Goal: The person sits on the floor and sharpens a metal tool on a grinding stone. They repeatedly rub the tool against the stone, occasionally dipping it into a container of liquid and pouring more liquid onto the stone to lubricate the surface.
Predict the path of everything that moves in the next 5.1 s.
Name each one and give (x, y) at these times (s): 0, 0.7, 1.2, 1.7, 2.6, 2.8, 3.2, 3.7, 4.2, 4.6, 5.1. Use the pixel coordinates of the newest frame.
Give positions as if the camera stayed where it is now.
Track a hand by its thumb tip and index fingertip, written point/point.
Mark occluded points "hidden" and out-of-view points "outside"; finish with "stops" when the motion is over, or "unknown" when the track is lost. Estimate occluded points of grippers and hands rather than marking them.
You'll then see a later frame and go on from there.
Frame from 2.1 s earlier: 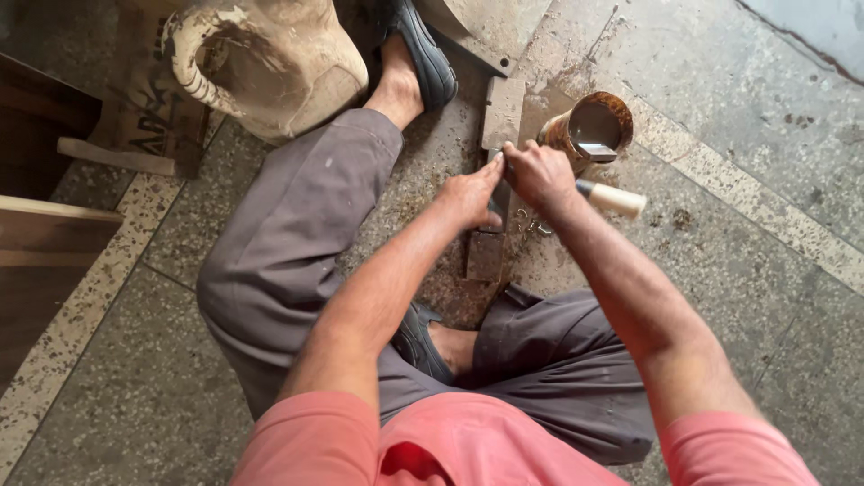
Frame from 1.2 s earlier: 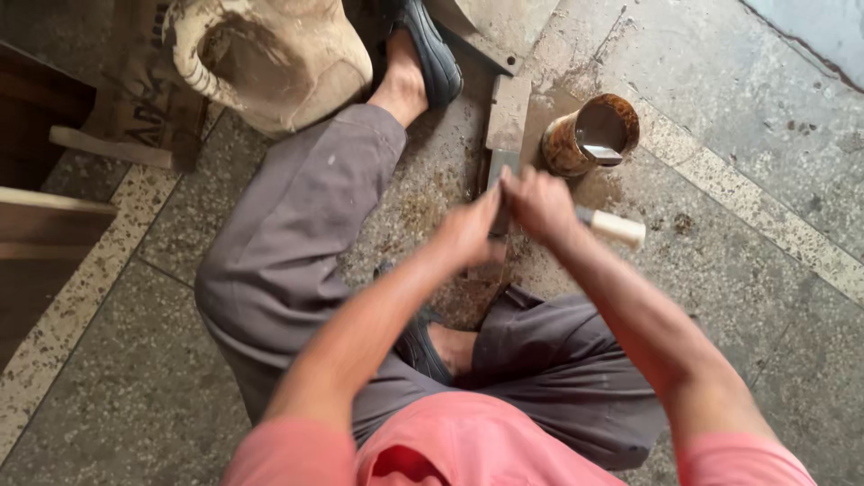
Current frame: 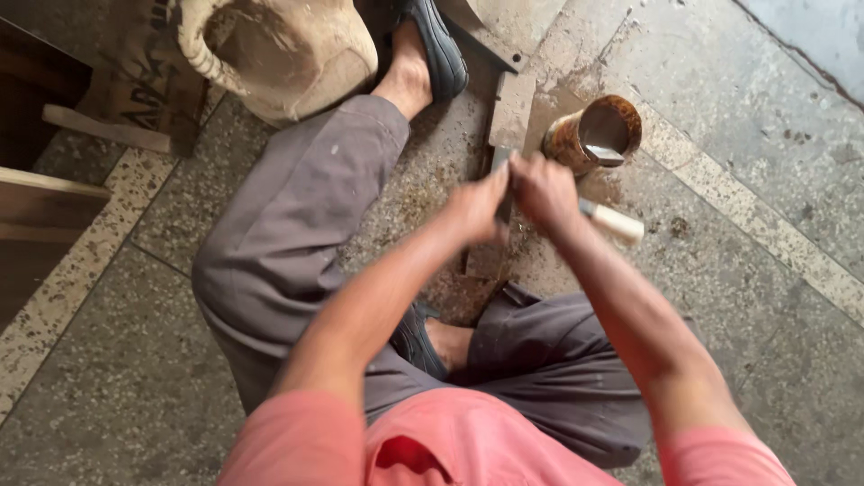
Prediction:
wide chisel with cream handle: (581, 205) (586, 171) (581, 172) (521, 307) (553, 357) (543, 357) (536, 350) (534, 343) (526, 344) (529, 347) (533, 346)
left hand: (504, 243)/(503, 165) (502, 228)/(497, 155) (498, 202)/(500, 137) (536, 276)/(533, 250) (560, 307)/(569, 297) (551, 300)/(567, 287) (539, 299)/(549, 286) (536, 295)/(535, 278) (526, 291)/(520, 280) (531, 305)/(540, 287) (531, 296)/(522, 286)
right hand: (518, 184)/(514, 162) (510, 169)/(511, 144) (509, 166)/(516, 146) (569, 281)/(518, 266) (566, 303)/(534, 314) (559, 301)/(534, 313) (547, 294)/(519, 304) (548, 296)/(519, 299) (540, 293)/(514, 297) (535, 295)/(511, 302) (543, 296)/(518, 303)

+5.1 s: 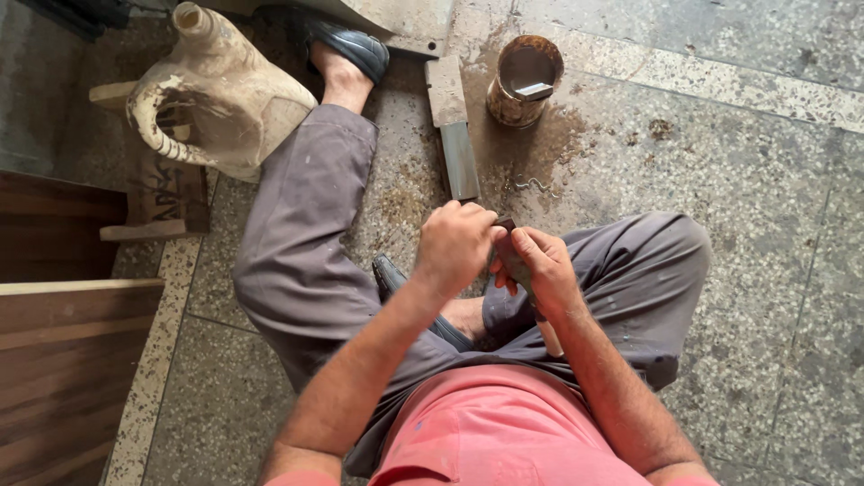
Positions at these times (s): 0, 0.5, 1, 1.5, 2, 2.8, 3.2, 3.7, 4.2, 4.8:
left hand: (499, 234)/(491, 228) (506, 222)/(496, 203) (491, 225)/(496, 198) (494, 228)/(498, 200) (498, 230)/(491, 216) (505, 240)/(503, 231) (509, 235)/(516, 215) (505, 223)/(508, 225) (496, 219)/(500, 222) (494, 215)/(502, 218)

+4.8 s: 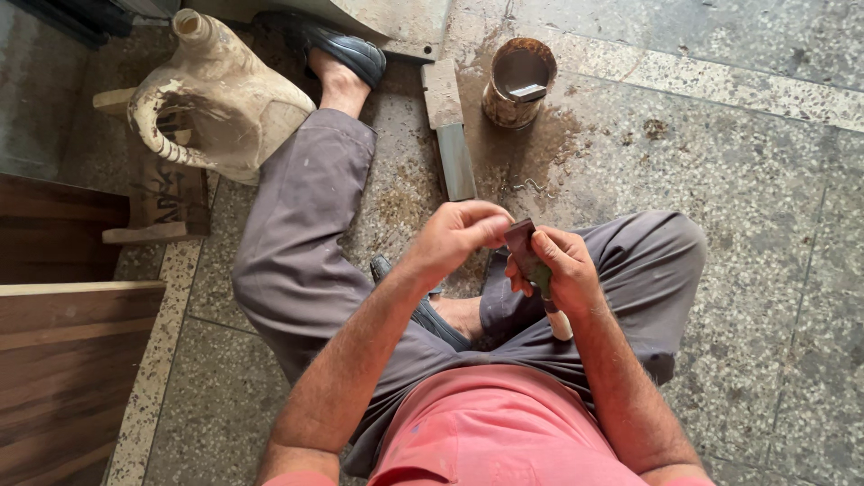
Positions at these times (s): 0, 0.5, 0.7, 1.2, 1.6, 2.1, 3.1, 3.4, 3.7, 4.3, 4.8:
left hand: (500, 218)/(509, 221) (510, 229)/(516, 223) (501, 231)/(502, 208) (503, 225)/(500, 209) (506, 237)/(500, 225) (502, 234)/(503, 208) (514, 246)/(517, 218) (516, 245)/(521, 219) (507, 236)/(499, 218) (511, 239)/(509, 223) (508, 225)/(513, 233)

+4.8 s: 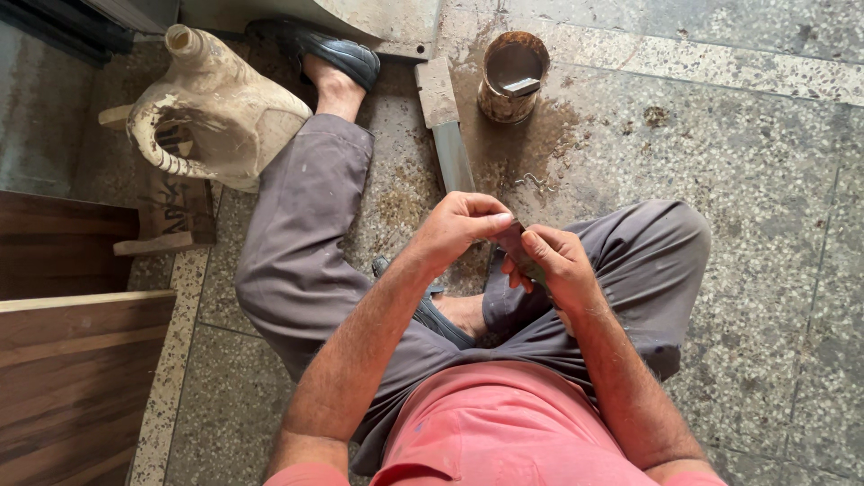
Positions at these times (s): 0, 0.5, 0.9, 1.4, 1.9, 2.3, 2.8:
left hand: (508, 217)/(513, 225) (504, 222)/(512, 227) (501, 226)/(501, 204) (509, 225)/(514, 220) (505, 218)/(510, 227) (501, 210)/(504, 210) (516, 204)/(523, 216)
right hand: (530, 234)/(510, 250) (542, 227)/(511, 237) (544, 220)/(520, 233) (542, 225)/(518, 239) stops

